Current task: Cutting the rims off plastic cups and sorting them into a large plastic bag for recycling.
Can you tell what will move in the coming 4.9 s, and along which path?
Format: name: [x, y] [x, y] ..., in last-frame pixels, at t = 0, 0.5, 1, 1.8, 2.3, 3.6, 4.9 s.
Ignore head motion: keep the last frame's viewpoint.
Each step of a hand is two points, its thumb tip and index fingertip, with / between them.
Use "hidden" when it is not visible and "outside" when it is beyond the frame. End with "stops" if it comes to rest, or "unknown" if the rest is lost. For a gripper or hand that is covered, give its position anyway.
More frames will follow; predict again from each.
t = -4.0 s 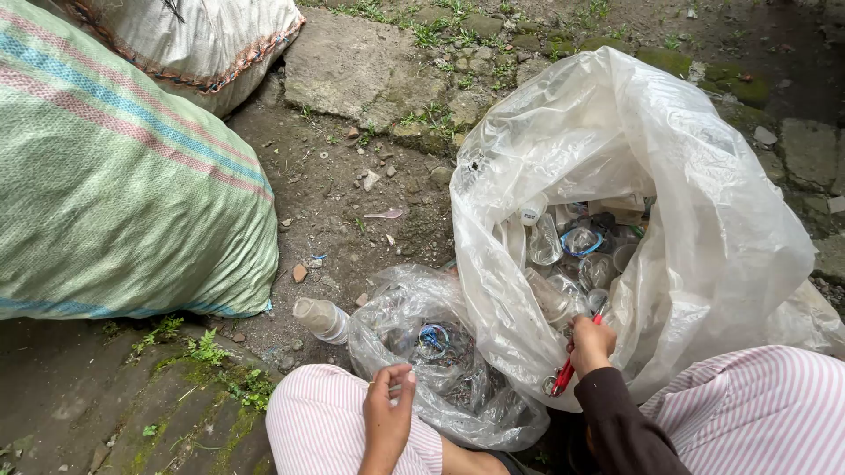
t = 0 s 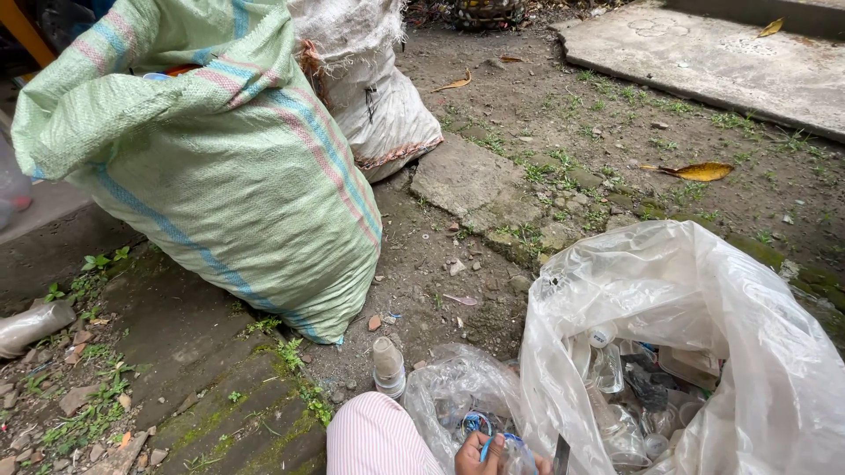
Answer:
left hand: [499, 436]/[493, 450] [492, 433]/[487, 452] [500, 449]/[509, 448] [491, 425]/[508, 440] [493, 427]/[504, 441] [476, 429]/[486, 452] [473, 417]/[481, 442]

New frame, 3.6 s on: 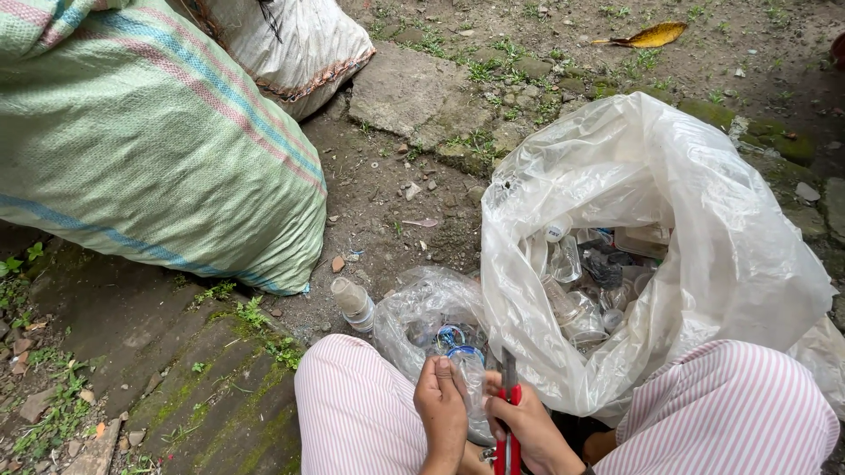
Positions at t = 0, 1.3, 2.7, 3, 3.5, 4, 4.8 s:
red utility knife: [508, 420] [503, 425] [530, 417] [531, 412] [519, 411] [521, 415] [503, 415]
clear plastic cup with blue rim: [467, 379] [471, 378] [473, 380] [468, 380] [477, 371] stops
left hand: [442, 360]/[455, 379] [441, 348]/[452, 370] [451, 352]/[453, 370] [440, 345]/[450, 356] [460, 348]/[442, 326] [473, 389]/[474, 380] [463, 375]/[466, 374]
right hand: [489, 407]/[478, 383] [500, 386]/[496, 383] [509, 427]/[490, 403] [500, 384]/[498, 360] [494, 383]/[492, 381] [481, 387]/[491, 371] [490, 375]/[486, 384]

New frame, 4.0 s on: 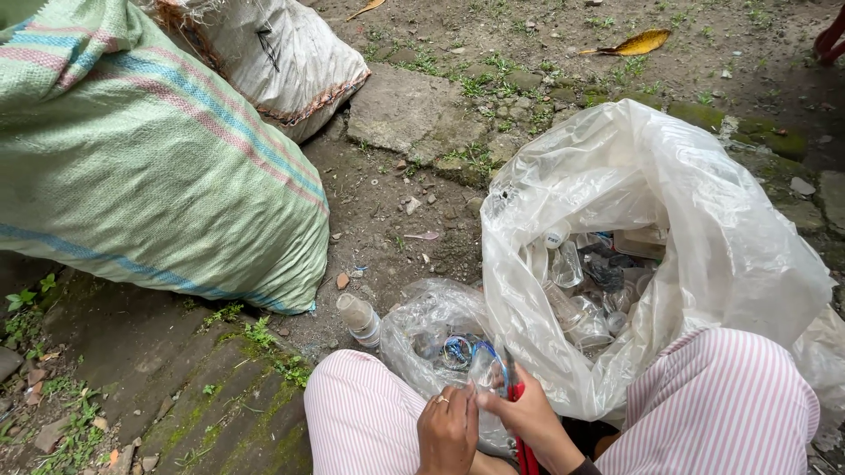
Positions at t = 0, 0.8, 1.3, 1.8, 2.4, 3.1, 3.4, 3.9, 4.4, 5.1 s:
red utility knife: [519, 420] [502, 421] [512, 413] [514, 411] [519, 411] [510, 408] [514, 408] [509, 419] [511, 404] [514, 441]
clear plastic cup with blue rim: [485, 377] [479, 377] [475, 380] [489, 383] [478, 384] [465, 377] [470, 383] [474, 386] [475, 387] [469, 396]
left hand: [470, 398]/[470, 388] [460, 385]/[462, 383] [468, 390]/[469, 364] [496, 418]/[486, 393] [452, 378]/[465, 373] [442, 374]/[462, 379] [453, 369]/[462, 377] [448, 364]/[464, 384] [453, 364]/[464, 389] [447, 356]/[456, 380]
right hand: [478, 395]/[488, 379] [487, 383]/[484, 392] [484, 411]/[491, 396] [501, 389]/[500, 388] [506, 376]/[504, 379] [470, 406]/[471, 364] [478, 403]/[478, 384] [491, 400]/[474, 365] [489, 408]/[484, 394] [483, 412]/[484, 413]

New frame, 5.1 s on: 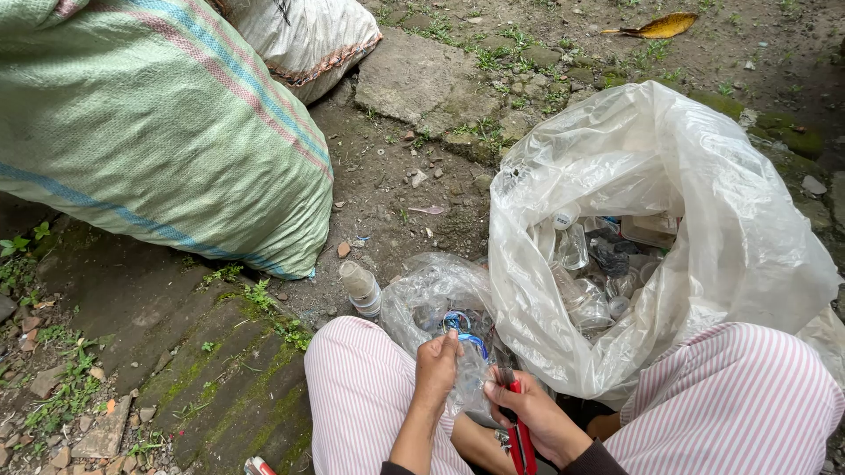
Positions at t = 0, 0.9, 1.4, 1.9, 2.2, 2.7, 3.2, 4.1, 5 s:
red utility knife: [516, 420] [550, 371] [535, 369] [532, 361] [539, 360] [540, 373] [518, 374] [531, 376] [503, 375]
clear plastic cup with blue rim: [473, 373] [469, 368] [479, 370] [486, 360] [494, 372] [475, 372] [471, 356] [480, 363] [460, 341]
left hand: [452, 332]/[460, 356] [441, 334]/[450, 339] [431, 344]/[440, 344] [485, 367]/[473, 371] [487, 370]/[473, 375] [474, 360]/[469, 363] [489, 374]/[460, 332] [480, 364]/[473, 366] [458, 352]/[458, 334]
right hand: [487, 389]/[488, 391] [512, 358]/[504, 333] [504, 357]/[499, 362] [507, 350]/[504, 356] [510, 350]/[511, 356] [524, 374]/[499, 357] [486, 372]/[486, 371] [502, 342]/[507, 329] [485, 364]/[489, 361]

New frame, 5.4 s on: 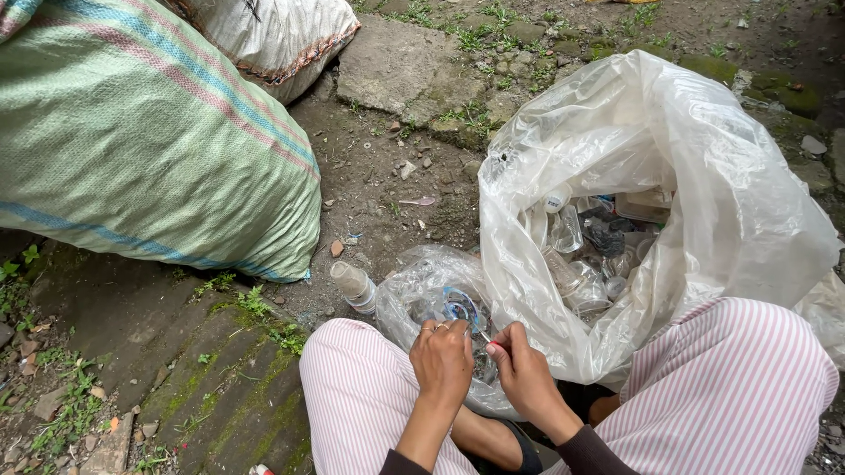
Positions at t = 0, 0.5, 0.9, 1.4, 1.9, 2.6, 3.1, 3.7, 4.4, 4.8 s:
red utility knife: [496, 354] [506, 351] [502, 355] [512, 398] [511, 409] [515, 387] [512, 372] [525, 373] [512, 386] [522, 373]
clear plastic cup with blue rim: [461, 327] [466, 331] [468, 331] [469, 345] [464, 352] [462, 348] [456, 354] [461, 365] [449, 387] [462, 352]
left hand: [462, 340]/[463, 331] [474, 347]/[478, 334] [472, 346]/[474, 341] [470, 359]/[470, 352] [470, 358]/[473, 352] [458, 353]/[453, 342] [484, 364]/[431, 340] [467, 354]/[471, 358] [461, 387]/[469, 377] [480, 374]/[430, 334]
right hand: [493, 350]/[501, 347] [501, 342]/[510, 348] [497, 345]/[506, 348] [493, 360]/[500, 364] [489, 368]/[495, 368] [495, 358]/[486, 357] [489, 369]/[477, 342] [494, 370]/[490, 352] [489, 383]/[464, 353] [498, 354]/[490, 340]

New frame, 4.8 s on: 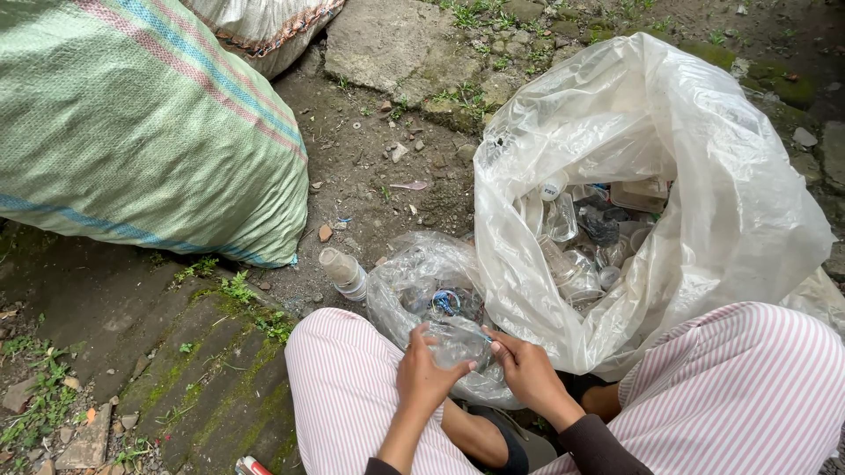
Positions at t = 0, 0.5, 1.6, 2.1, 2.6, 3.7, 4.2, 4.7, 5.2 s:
red utility knife: [518, 365] [523, 381] [500, 369] [503, 358] [499, 378] [495, 395] [514, 384] [505, 384] [487, 364]
left hand: [474, 366]/[423, 325] [473, 357]/[457, 346] [470, 354]/[465, 354] [457, 347]/[452, 357] [455, 342]/[454, 335] [452, 343]/[454, 343] [461, 361]/[451, 370] [451, 359]/[454, 362] [458, 354]/[460, 352]
right hand: [494, 347]/[485, 332] [481, 361]/[472, 335] [476, 358]/[479, 328] [487, 340]/[474, 333] [478, 350]/[482, 355] [483, 354]/[478, 331] [476, 367]/[466, 340] [474, 367]/[484, 363] [474, 359]/[476, 337]

